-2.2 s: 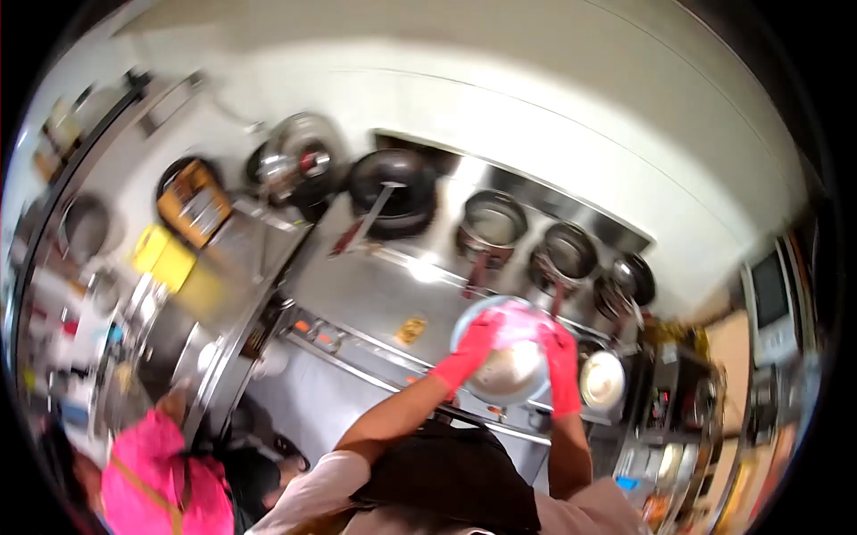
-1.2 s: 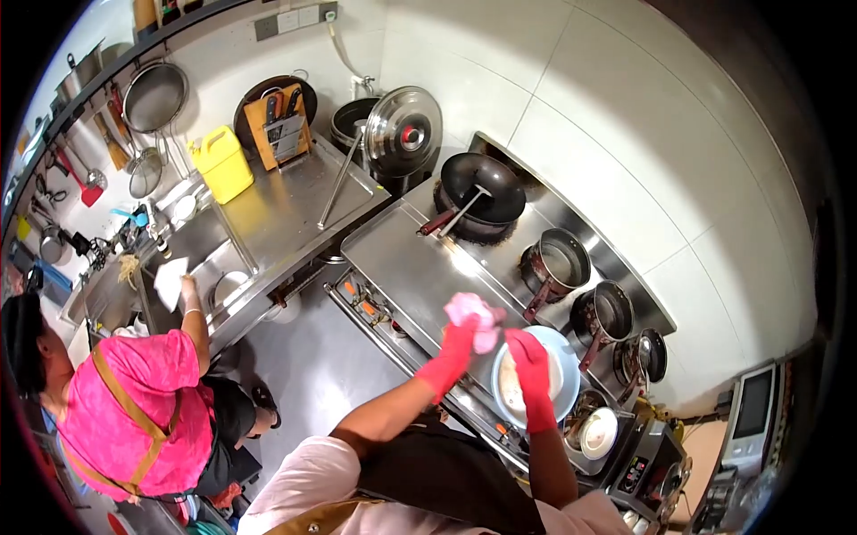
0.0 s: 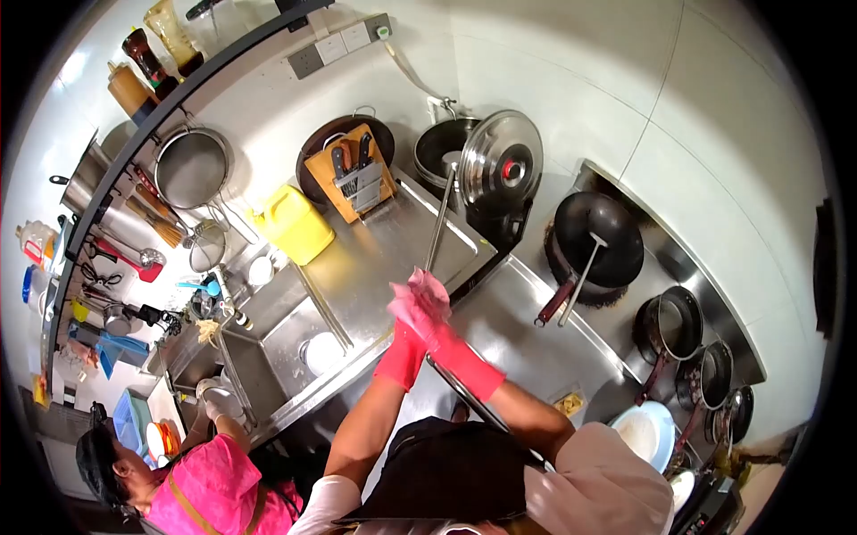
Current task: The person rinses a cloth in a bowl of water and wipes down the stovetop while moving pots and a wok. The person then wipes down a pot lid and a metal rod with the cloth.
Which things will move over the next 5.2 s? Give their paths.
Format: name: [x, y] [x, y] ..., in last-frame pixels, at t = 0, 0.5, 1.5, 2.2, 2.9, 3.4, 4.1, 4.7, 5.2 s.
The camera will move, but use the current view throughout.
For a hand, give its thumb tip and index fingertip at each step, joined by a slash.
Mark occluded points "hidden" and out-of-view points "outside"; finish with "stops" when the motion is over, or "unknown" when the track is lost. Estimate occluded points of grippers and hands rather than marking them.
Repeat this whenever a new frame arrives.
pink cloth: [424, 292] [485, 253] [503, 229] [506, 117] [508, 110] [502, 109] [508, 106] stops
left hand: [405, 286]/[427, 284] [475, 259]/[489, 261] [479, 240]/[487, 229] [481, 150]/[482, 140] [474, 169]/[474, 152] [476, 160]/[476, 149] [477, 171]/[475, 150] [478, 161]/[478, 143] [480, 146]/[484, 136]
right hand: [410, 304]/[407, 292] [503, 257]/[489, 247] [531, 225]/[516, 213] [495, 117]/[509, 114] [500, 106]/[510, 108] [496, 107]/[506, 109] [507, 103]/[511, 110] [510, 105]/[515, 115] [502, 110]/[512, 114]

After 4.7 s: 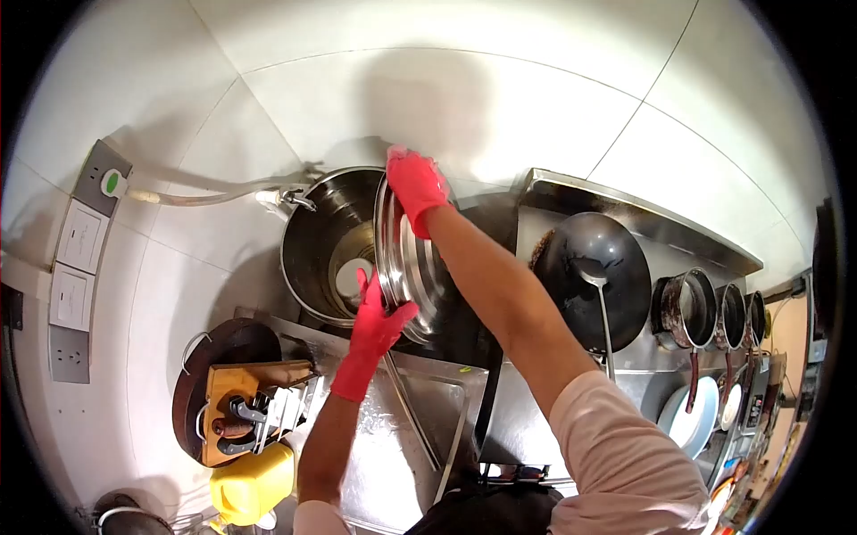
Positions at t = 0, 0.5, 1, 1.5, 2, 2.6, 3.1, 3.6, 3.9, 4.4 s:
pink cloth: [404, 158] [405, 168] [396, 222] [396, 195] [438, 156] [417, 237] [474, 258] [441, 279] [438, 212] [443, 274]
steel pot lid with red knob: [412, 254] [414, 257] [426, 246] [418, 254] [416, 245] [428, 236] stops
left hand: [410, 302]/[387, 264] [401, 280]/[391, 249] [409, 287]/[396, 251] [398, 273]/[382, 232] [406, 282]/[396, 254] [404, 260]/[404, 249] [405, 259]/[405, 251] [404, 259]/[405, 251] [403, 256]/[401, 248] [401, 261]/[397, 247]
right hand: [397, 154]/[409, 162] [390, 174]/[408, 167] [383, 221]/[402, 197] [384, 197]/[404, 183] [433, 155]/[429, 161] [413, 240]/[424, 214] [447, 265]/[461, 251] [453, 252]/[451, 251] [452, 212]/[452, 207] [434, 281]/[440, 258]

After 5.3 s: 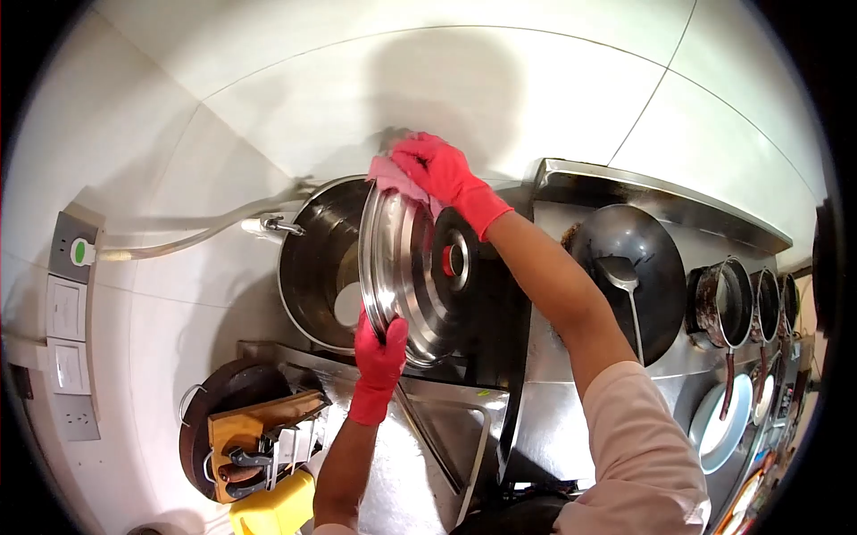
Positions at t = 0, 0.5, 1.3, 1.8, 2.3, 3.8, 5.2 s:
pink cloth: [399, 177] [445, 186] [430, 259] [476, 315] [441, 173] [749, 476] [747, 492]
left hand: [399, 320]/[391, 315] [376, 316]/[376, 311] [393, 308]/[378, 278] [398, 306]/[388, 290] [397, 307]/[397, 300] [408, 440]/[358, 415] outside
right hand: [400, 165]/[397, 157] [453, 172]/[452, 178] [421, 283]/[430, 254] [473, 299]/[467, 304] [446, 174]/[433, 185] [761, 466]/[765, 453] unknown

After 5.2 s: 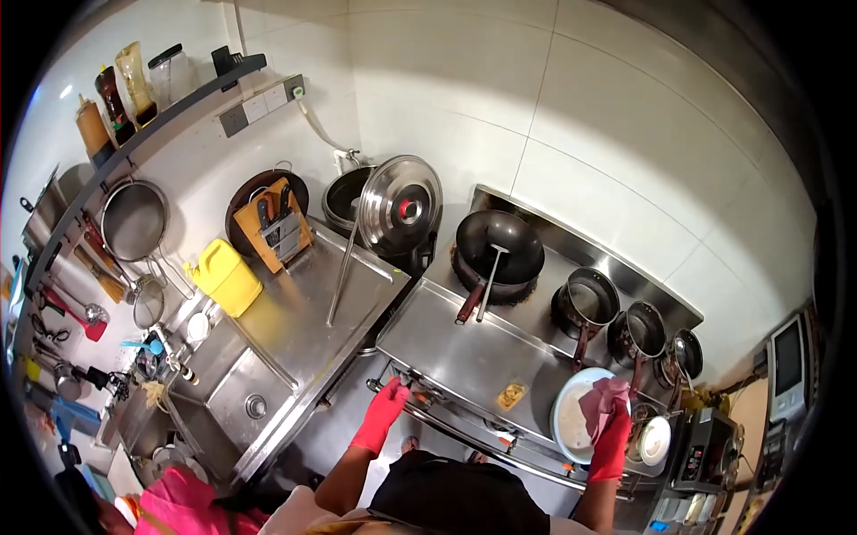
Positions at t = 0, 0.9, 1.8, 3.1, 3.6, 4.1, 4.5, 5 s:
pink cloth: [603, 405] [615, 417] [507, 391] [362, 286] [365, 319] [348, 310] [318, 332] [306, 293]
long-handled steel ladle: [344, 267] [344, 267] [344, 267] [348, 262] [352, 259] [348, 254] [340, 245] [343, 247]
left hand: [406, 388]/[400, 377] [467, 408]/[463, 415] [409, 412]/[403, 415] [317, 301]/[310, 294] [329, 297]/[323, 294] [324, 291]/[318, 287] [318, 264]/[310, 263] [319, 263]/[313, 266]
right hand: [620, 398]/[611, 384] [629, 408]/[621, 399] [514, 386]/[506, 381] [368, 282]/[368, 285] [368, 300]/[370, 297] [342, 315]/[341, 301] [310, 324]/[312, 321] [307, 300]/[308, 297]

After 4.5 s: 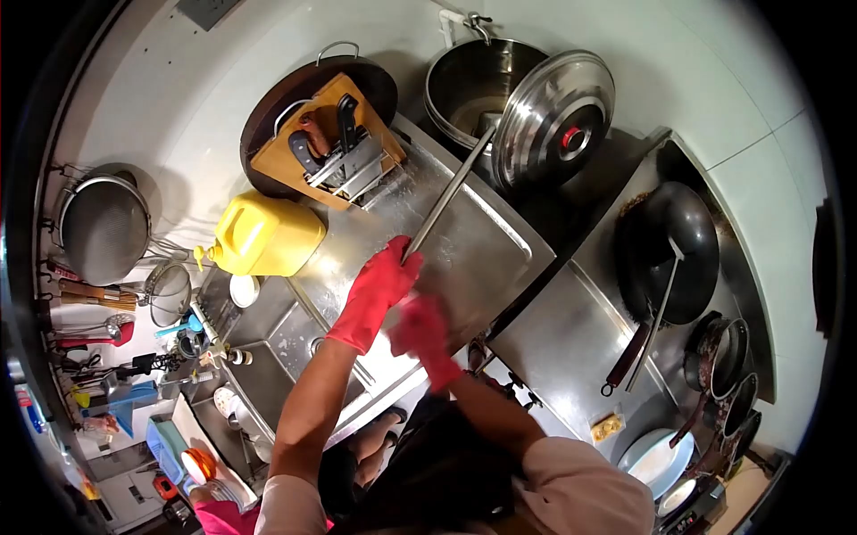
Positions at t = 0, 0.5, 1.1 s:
pink cloth: [408, 328] [392, 254] [504, 224]
right hand: [398, 315]/[401, 308] [394, 267]/[395, 259] [492, 210]/[498, 203]

